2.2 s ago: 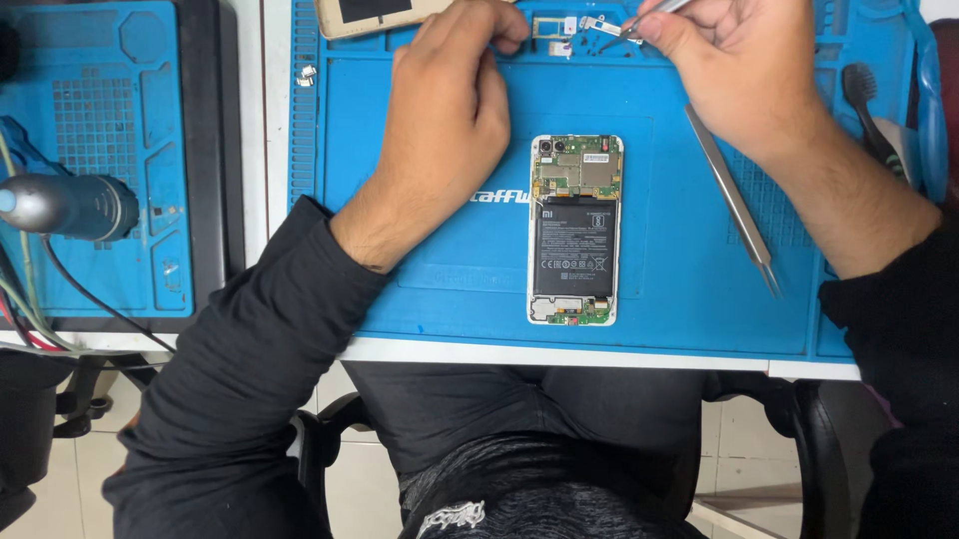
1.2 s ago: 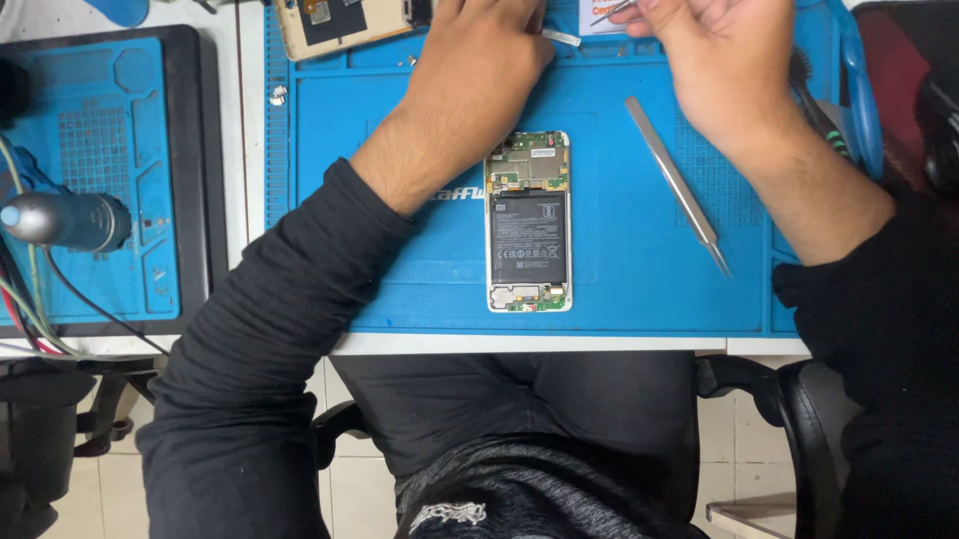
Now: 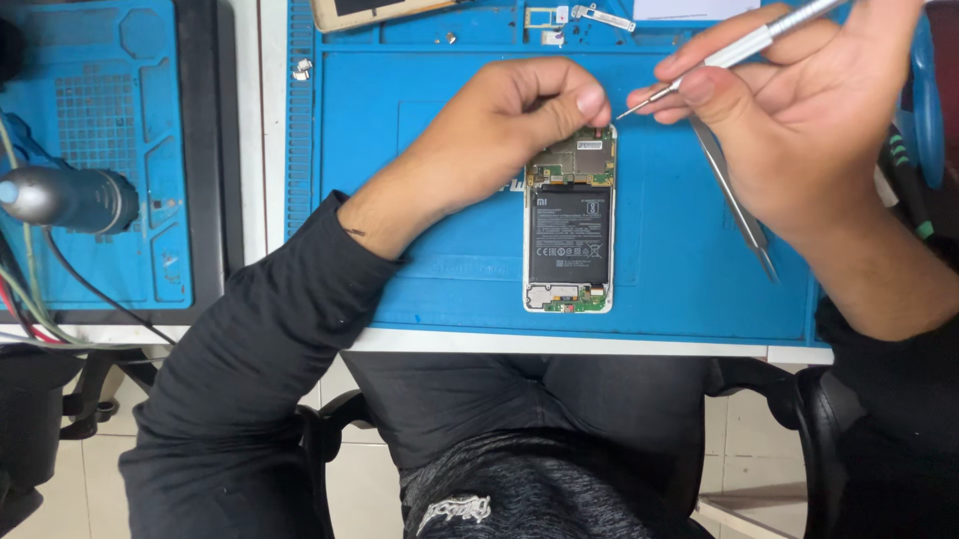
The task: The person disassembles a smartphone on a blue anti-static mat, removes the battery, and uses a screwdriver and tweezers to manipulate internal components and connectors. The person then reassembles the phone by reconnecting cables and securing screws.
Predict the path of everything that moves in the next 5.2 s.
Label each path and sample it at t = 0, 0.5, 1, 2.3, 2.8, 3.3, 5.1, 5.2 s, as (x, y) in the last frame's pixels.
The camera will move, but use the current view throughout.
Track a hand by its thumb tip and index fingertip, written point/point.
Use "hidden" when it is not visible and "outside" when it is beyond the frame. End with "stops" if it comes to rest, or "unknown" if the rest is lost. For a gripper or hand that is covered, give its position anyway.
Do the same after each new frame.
silver screwdriver with red cap: (749, 46) (751, 53) (745, 58) (683, 99) (672, 95) (662, 91) hidden hidden
left hand: (600, 103)/(607, 123) (615, 117)/(624, 137) (620, 121)/(620, 119) unknown
right hand: (703, 56)/outside (723, 61)/outside (704, 77)/outside (670, 106)/(669, 88) unknown

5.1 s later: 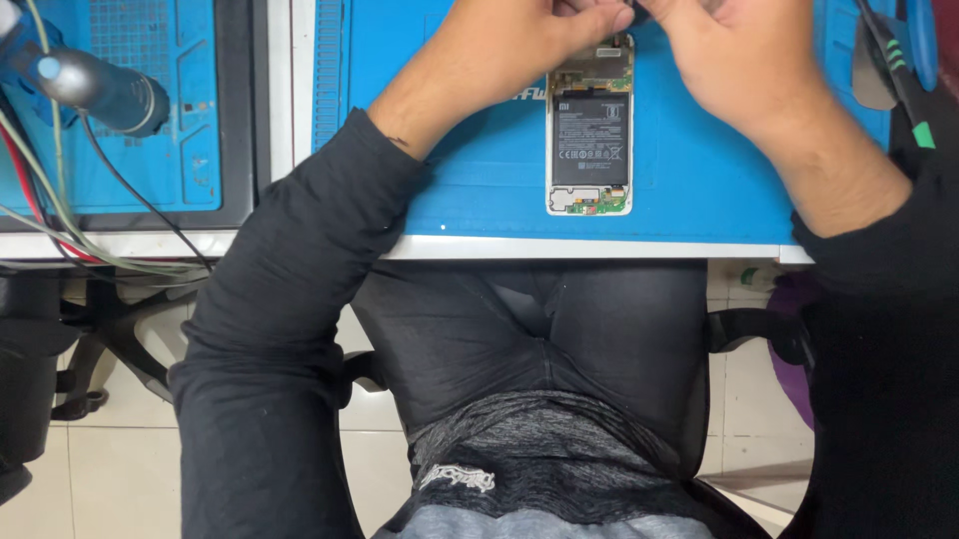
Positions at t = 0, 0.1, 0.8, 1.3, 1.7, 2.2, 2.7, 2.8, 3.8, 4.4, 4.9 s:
opened smartphone with exposed battery: (590, 124) (590, 124) (594, 133) (591, 135) (597, 135) (596, 133) (595, 134) (595, 136) (590, 131) (615, 105) (651, 123)
black phone speaker cover: hidden hidden (591, 208) (587, 213) (593, 211) (597, 209) (596, 211) (596, 212) (588, 206) (603, 198) (630, 208)
left hand: (623, 12)/(616, 8) (613, 37)/(605, 30) (561, 229)/(571, 193) (514, 245)/(533, 220) (524, 246)/(552, 213) (535, 252)/(558, 208) (555, 241)/(558, 213) (555, 242)/(563, 213) (539, 207)/(539, 155) (559, 197)/(560, 139) (582, 215)/(592, 150)

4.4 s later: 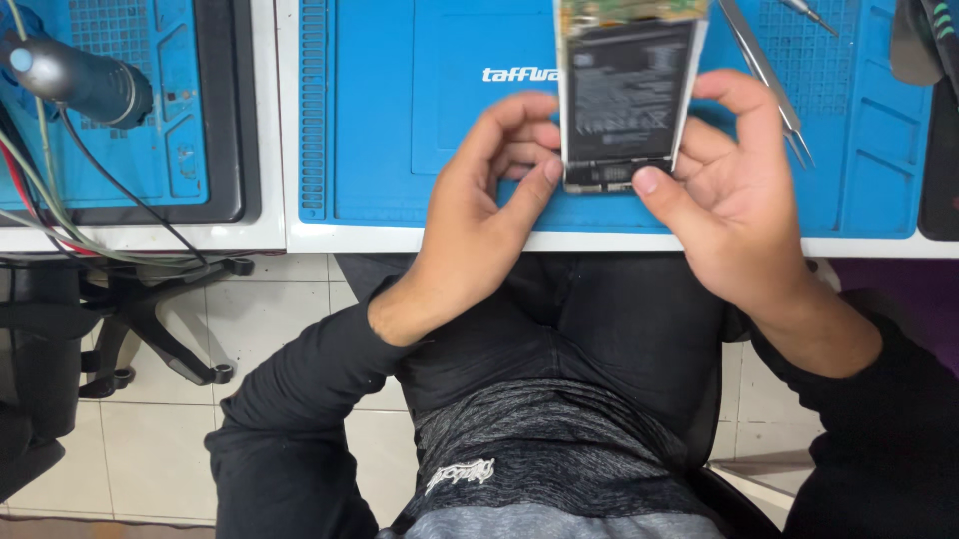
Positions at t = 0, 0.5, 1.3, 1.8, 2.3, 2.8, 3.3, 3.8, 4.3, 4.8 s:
opened smartphone with exposed battery: (629, 63) (671, 84) (642, 62) (639, 72) (607, 75) (610, 79) (610, 83) (637, 72) stops
black phone speaker cover: (614, 175) (645, 186) (614, 179) (614, 184) (606, 190) (591, 189) (594, 189) (621, 185) (622, 172) (627, 176)
left hand: (563, 175)/(563, 106) (590, 195)/(601, 118) (564, 177)/(563, 90) (569, 185)/(563, 84) (573, 182)/(578, 109) (606, 201)/(560, 84) (611, 199)/(569, 93) (586, 191)/(587, 95) (587, 185)/(587, 82) (600, 189)/(604, 115)
right hand: (644, 173)/(678, 88) (623, 193)/(666, 92) (669, 176)/(648, 110) (665, 183)/(641, 110) (649, 229)/(675, 121) (646, 206)/(618, 167) (647, 193)/(619, 172) (680, 183)/(639, 158) (661, 183)/(640, 159) (645, 189)/(624, 151)

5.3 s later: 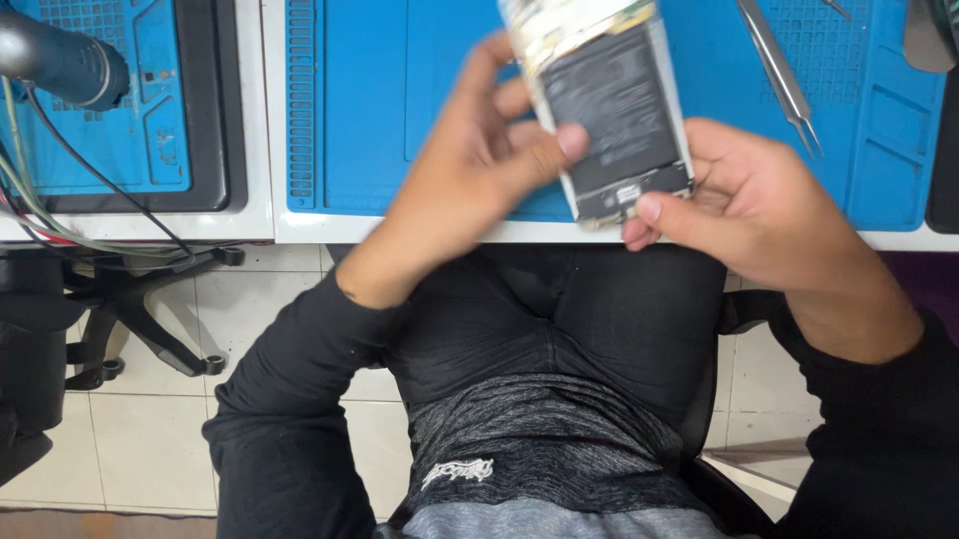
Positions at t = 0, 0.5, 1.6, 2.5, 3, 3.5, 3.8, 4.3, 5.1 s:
opened smartphone with exposed battery: (602, 93) (560, 110) (590, 86) (590, 86) (583, 103) (571, 107) stops
silver screwdriver with red cap: (835, 6) (835, 6) outside outside (723, 14) outside outside outside outside
black phone speaker cover: (631, 195) (656, 144) (670, 90) stops
left hand: (580, 144)/(559, 49) (475, 63)/(487, 43) outside outside outside outside outside outside outside
right hand: (650, 202)/(626, 158) (663, 140)/(660, 79) outside outside (670, 174)/(665, 32) unknown

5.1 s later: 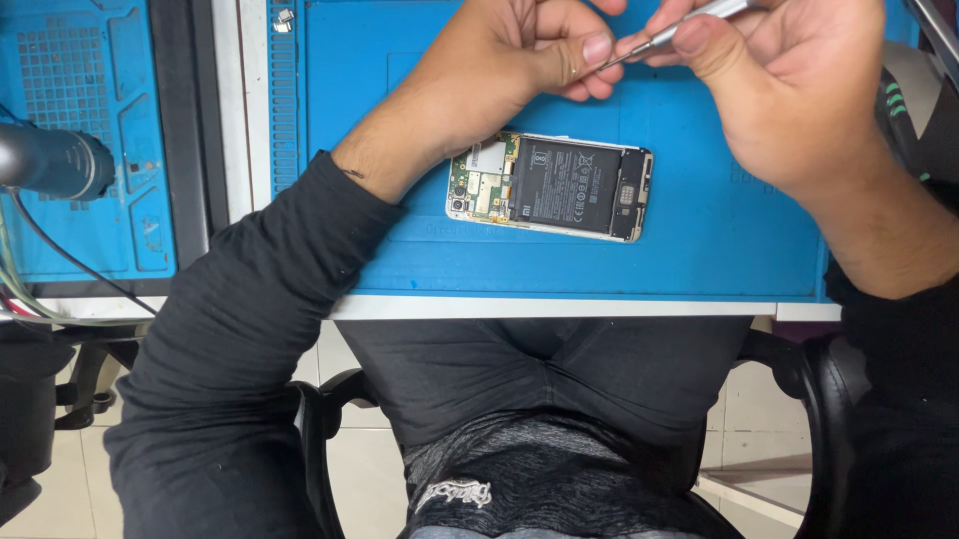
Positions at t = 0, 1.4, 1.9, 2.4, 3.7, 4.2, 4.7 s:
silver screwdriver with red cap: (704, 18) (693, 132) (699, 101) (695, 89) (690, 104) (727, 79) (755, 75)
left hand: (602, 42)/(618, 22) (561, 52)/(565, 58) (559, 47)/(540, 69) (570, 59)/(568, 63) (573, 55)/(557, 71) (611, 95)/(620, 82) (639, 107)/(662, 77)
right hand: (699, 35)/(694, 22) (649, 151)/(724, 67) (685, 112)/(752, 23) (691, 102)/(718, 52) (680, 111)/(767, 19) (723, 105)/(718, 90) (741, 100)/(738, 84)

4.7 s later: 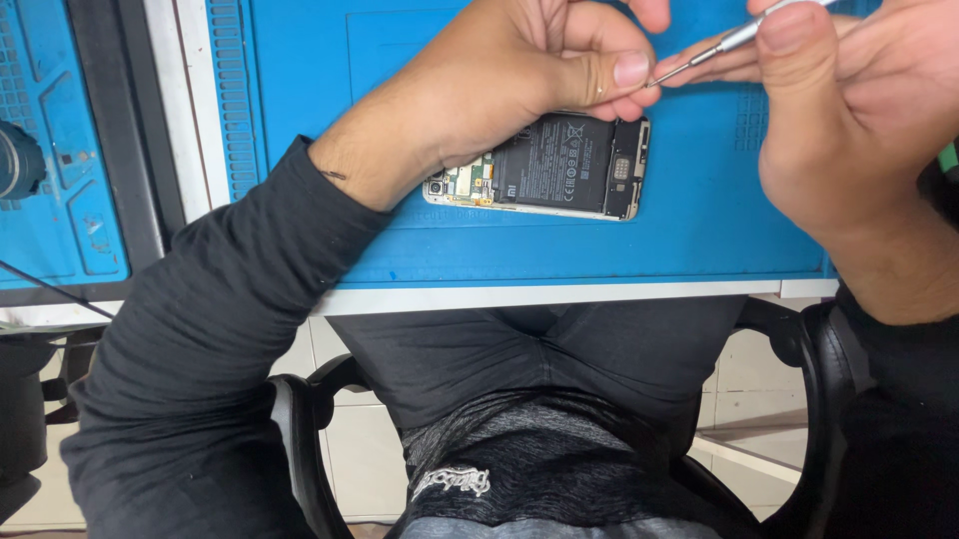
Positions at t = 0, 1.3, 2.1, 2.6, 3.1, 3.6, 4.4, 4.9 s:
silver screwdriver with red cap: (767, 22) (773, 29) (764, 26) (769, 20) (767, 28) (747, 35) (705, 93) (701, 99)
left hand: (635, 63)/(661, 27) (634, 59)/(655, 24) (634, 52)/(658, 25) (633, 49)/(656, 26) (633, 49)/(658, 25) (634, 56)/(658, 31) (592, 32)/(581, 49) (566, 21)/(576, 24)
right hand: (751, 52)/(747, 33) (741, 61)/(743, 45) (735, 64)/(737, 53) (733, 64)/(738, 57) (729, 69)/(734, 62) (735, 67)/(735, 64) (671, 108)/(748, 7) (659, 126)/(695, 63)

